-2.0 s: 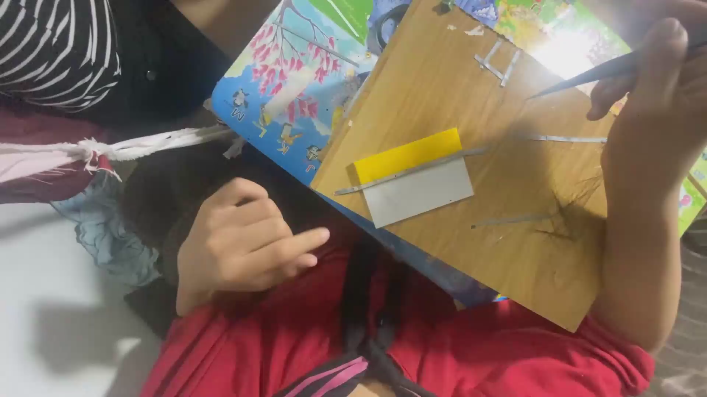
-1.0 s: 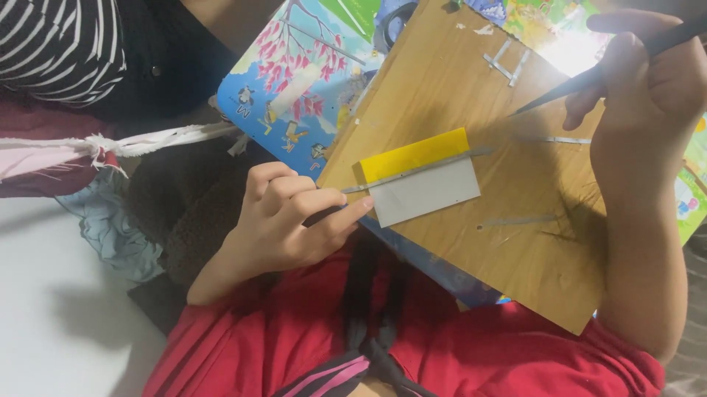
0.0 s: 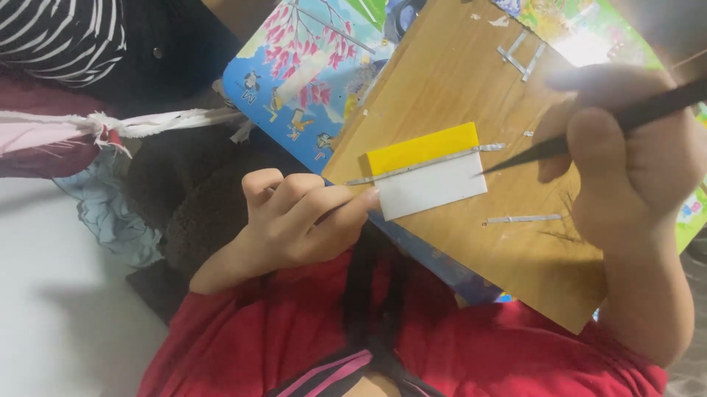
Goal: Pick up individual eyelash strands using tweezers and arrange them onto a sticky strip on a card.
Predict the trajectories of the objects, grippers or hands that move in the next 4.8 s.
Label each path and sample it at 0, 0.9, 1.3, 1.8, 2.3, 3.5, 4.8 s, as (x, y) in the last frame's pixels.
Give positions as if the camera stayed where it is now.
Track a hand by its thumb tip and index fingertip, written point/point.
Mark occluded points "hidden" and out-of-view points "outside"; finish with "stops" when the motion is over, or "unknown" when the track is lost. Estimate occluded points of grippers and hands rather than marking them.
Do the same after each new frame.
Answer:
black pointed tweezers: (602, 129) (525, 154) (522, 157) (518, 155) (517, 156) (519, 159) (516, 162)
left hand: (353, 197)/(375, 193) (367, 213)/(383, 203) (369, 216)/(387, 208) (365, 216)/(382, 203) (363, 219)/(385, 198) (366, 221)/(384, 198) (380, 246)/(384, 191)
right hand: (587, 109)/(566, 83) (489, 157)/(460, 134) (488, 157)/(464, 131) (486, 154)/(461, 128) (487, 156)/(463, 123) (488, 159)/(463, 127) (485, 162)/(463, 127)

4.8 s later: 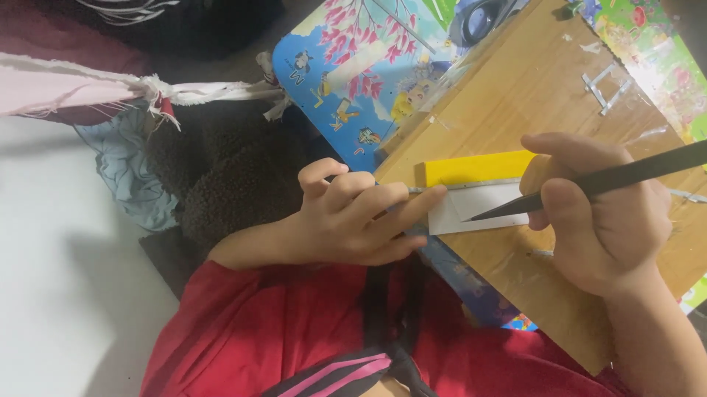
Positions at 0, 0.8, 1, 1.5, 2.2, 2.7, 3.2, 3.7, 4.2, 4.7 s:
black pointed tweezers: (593, 184) (589, 187) (588, 188) (590, 191) (597, 201) (587, 224) (588, 227) (590, 230) (595, 227) (611, 231)
left hand: (426, 246)/(439, 190) (419, 270)/(444, 192) (419, 268)/(443, 190) (415, 271)/(441, 196) (409, 260)/(432, 215) (433, 252)/(456, 251) (427, 251)/(437, 240) (417, 229)/(420, 229) (396, 211)/(406, 210) (401, 173)/(401, 174)
right hand: (561, 178)/(535, 137) (562, 180)/(535, 141) (560, 181)/(536, 140) (568, 184)/(546, 142) (585, 194)/(562, 151) (551, 229)/(526, 178) (544, 233)/(514, 181) (549, 231)/(520, 193) (572, 226)/(540, 186) (595, 219)/(567, 247)

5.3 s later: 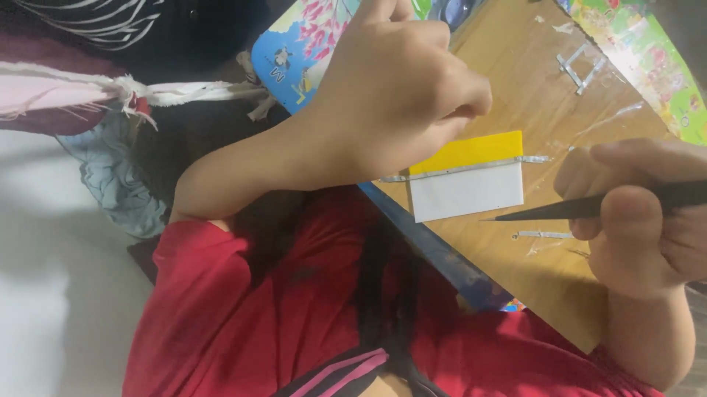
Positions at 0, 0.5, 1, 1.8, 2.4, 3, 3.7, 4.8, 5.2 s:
black pointed tweezers: (616, 204) (623, 199) (626, 197) (597, 204) (606, 204) (604, 204) (602, 201) (582, 224) (578, 219)
left hand: (462, 97)/(447, 123) (497, 126)/(471, 116) (493, 170)/(482, 178) (380, 395)/(457, 385) (454, 235)/(466, 211) (452, 209)/(461, 192) (438, 201)/(447, 191) (420, 176)/(416, 175) (423, 180)/(418, 178)
right hand: (629, 196)/(609, 156) (632, 189)/(608, 150) (636, 188)/(615, 143) (606, 201)/(588, 150) (595, 191)/(580, 144) (609, 175)/(598, 135) (648, 191)/(630, 123) (575, 235)/(554, 201) (572, 222)/(554, 198)

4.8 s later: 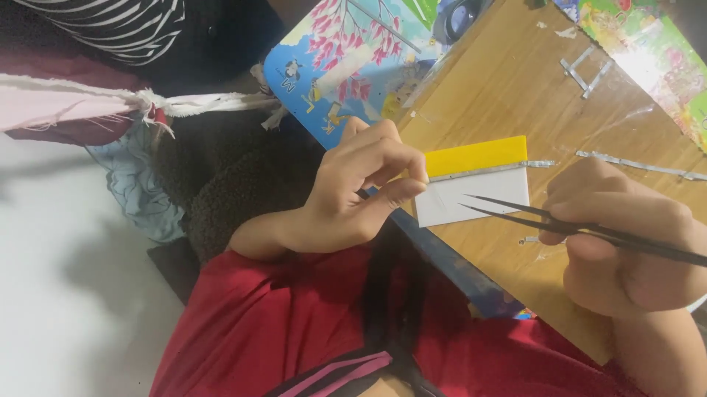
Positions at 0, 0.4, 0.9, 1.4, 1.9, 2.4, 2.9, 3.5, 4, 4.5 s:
black pointed tweezers: (591, 230) (586, 225) (587, 223) (587, 221) (587, 220) (601, 221) (587, 185) (581, 185) (577, 186) (575, 188)
left hand: (425, 182)/(421, 182) (427, 187)/(423, 184) (427, 187)/(422, 186) (428, 188)/(423, 187) (430, 190)/(424, 189) (420, 170)/(416, 170) (366, 273)/(406, 222) (395, 279)/(422, 195) (401, 276)/(420, 196) (405, 269)/(416, 194)
right hand: (584, 242)/(562, 207) (579, 229)/(561, 204) (591, 222)/(570, 204) (591, 225)/(562, 196) (599, 220)/(566, 201) (614, 219)/(568, 199) (590, 163)/(545, 177) (571, 165)/(537, 177) (564, 166)/(534, 155) (564, 167)/(532, 153)

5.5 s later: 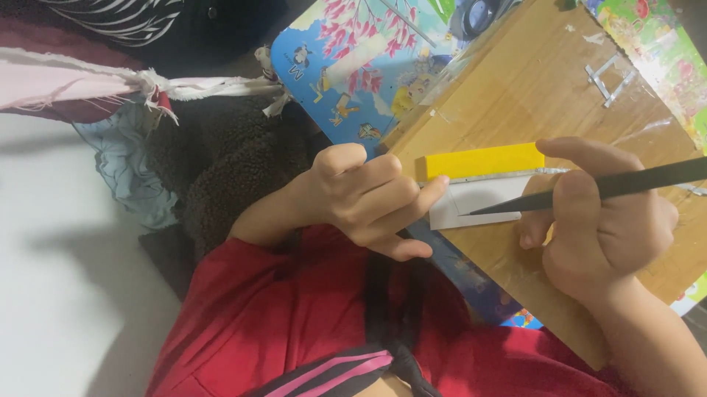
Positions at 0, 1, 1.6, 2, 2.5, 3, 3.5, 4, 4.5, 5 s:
black pointed tweezers: (594, 190) (613, 208) (620, 210) (641, 217) (702, 341) outside outside outside outside outside
left hand: (425, 259)/(440, 175) (412, 249)/(441, 174) (420, 240)/(437, 171) (422, 238)/(437, 175) (438, 231)/(450, 174) (423, 217)/(426, 161) (416, 230)/(418, 187) (506, 326)/(520, 291) (503, 321)/(512, 299) (491, 289)/(487, 268)
right hand: (583, 168)/(549, 143) (620, 195)/(588, 160) (668, 203)/(610, 172) (696, 241)/(615, 191) (696, 366)/(686, 336) outside outside outside outside/(567, 394) (542, 362)/(539, 321)

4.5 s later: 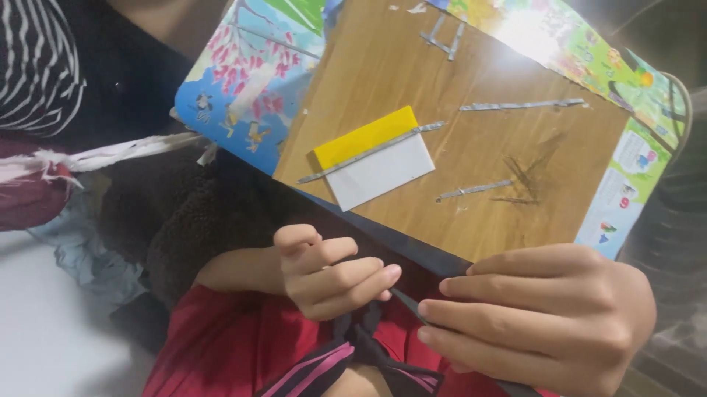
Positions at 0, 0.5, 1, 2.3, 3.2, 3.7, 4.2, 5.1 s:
black pointed tweezers: (470, 351) (459, 326) (452, 221) (427, 209) (435, 210) (439, 209) (437, 213) (437, 217)
left hand: (382, 288)/(394, 266) (363, 263)/(366, 247) (310, 200)/(321, 181) (295, 206)/(317, 184) (297, 202)/(318, 183) (294, 200)/(316, 183) (294, 206)/(315, 186) (296, 208)/(314, 188)
right hand: (463, 351)/(429, 333) (396, 312)/(393, 277) (398, 223)/(386, 191) (379, 216)/(374, 189) (385, 214)/(379, 190) (390, 203)/(381, 188) (385, 209)/(379, 193) (385, 210)/(380, 195)

